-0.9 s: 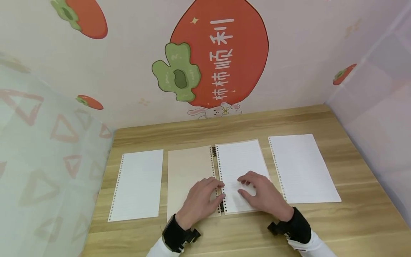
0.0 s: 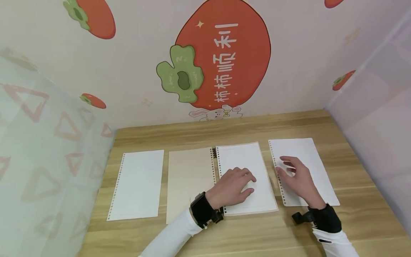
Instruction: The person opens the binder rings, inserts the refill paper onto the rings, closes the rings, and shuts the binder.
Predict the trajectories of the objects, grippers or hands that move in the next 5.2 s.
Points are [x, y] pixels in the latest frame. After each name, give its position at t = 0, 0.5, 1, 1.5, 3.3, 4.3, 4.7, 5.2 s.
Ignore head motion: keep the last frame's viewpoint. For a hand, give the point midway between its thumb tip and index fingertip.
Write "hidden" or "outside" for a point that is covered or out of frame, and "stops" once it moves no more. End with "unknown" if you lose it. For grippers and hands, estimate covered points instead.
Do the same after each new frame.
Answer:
white punched refill sheet: [302, 171] [302, 171] [302, 171] [302, 171] [307, 168] [287, 170] [277, 168] [271, 167]
left hand: [252, 187] [264, 183] [277, 186] [278, 188] [272, 159] [260, 161] [250, 162] [237, 163]
right hand: [277, 164] [299, 161] [314, 160] [320, 159] [322, 169] [305, 165] [291, 162] [283, 160]

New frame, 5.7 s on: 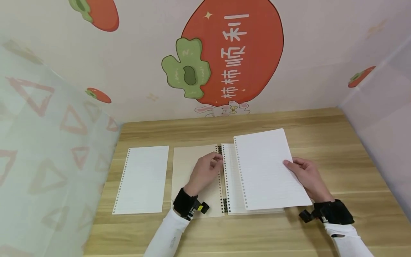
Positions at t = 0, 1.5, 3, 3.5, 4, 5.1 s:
white punched refill sheet: [268, 169] [251, 174] stops
left hand: [221, 162] [228, 158] [225, 170] [230, 196] [231, 201] [231, 203]
right hand: [283, 162] [265, 166] [264, 166] [264, 165] [264, 166] [269, 173]

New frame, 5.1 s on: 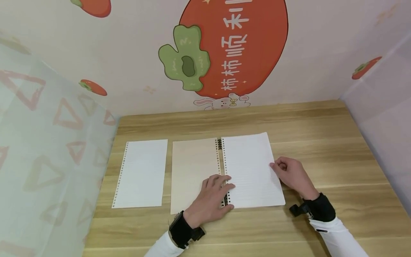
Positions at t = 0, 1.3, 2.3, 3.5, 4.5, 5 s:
left hand: [231, 198] [195, 176] [127, 164] [124, 162] [114, 163] [113, 163]
right hand: [270, 168] [246, 160] [188, 166] [158, 193] [156, 185] [159, 162]

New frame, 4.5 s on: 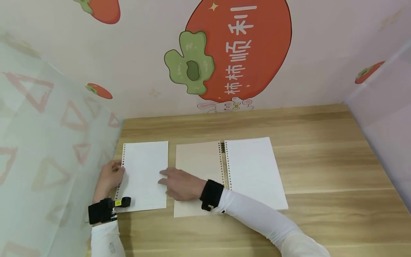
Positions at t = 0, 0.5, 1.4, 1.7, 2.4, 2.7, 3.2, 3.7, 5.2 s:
white punched refill sheet: [143, 175] [142, 175] [153, 175] [161, 173] [191, 171] [204, 172] [222, 172] [237, 173] [255, 172]
left hand: [118, 165] [117, 165] [128, 166] [136, 168] [163, 168] [176, 167] [193, 165] [206, 167] [227, 163]
right hand: [160, 188] [163, 165] [169, 169] [178, 167] [207, 164] [221, 165] [240, 166] [255, 168] [272, 166]

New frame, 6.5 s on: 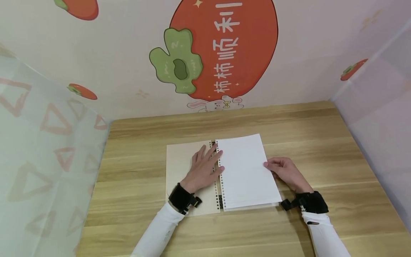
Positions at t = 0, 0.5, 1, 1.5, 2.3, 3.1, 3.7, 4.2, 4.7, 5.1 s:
left hand: [219, 160] [217, 170] [220, 192] [228, 214] [227, 216] [227, 215] [226, 215] [226, 213] [215, 188] [210, 171]
right hand: [262, 166] [262, 166] [262, 165] [262, 166] [262, 166] [263, 168] [263, 170] [265, 170] [256, 160] [245, 153]

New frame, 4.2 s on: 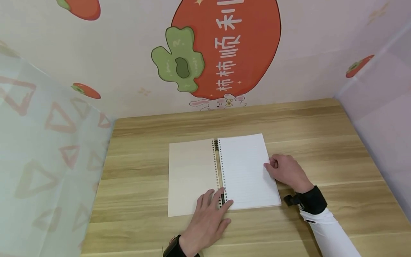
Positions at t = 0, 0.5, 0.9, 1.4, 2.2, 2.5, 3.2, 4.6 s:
left hand: [229, 212] [217, 187] [212, 170] [208, 149] [209, 143] stops
right hand: [267, 169] [259, 159] [248, 152] [229, 145] [217, 140] stops

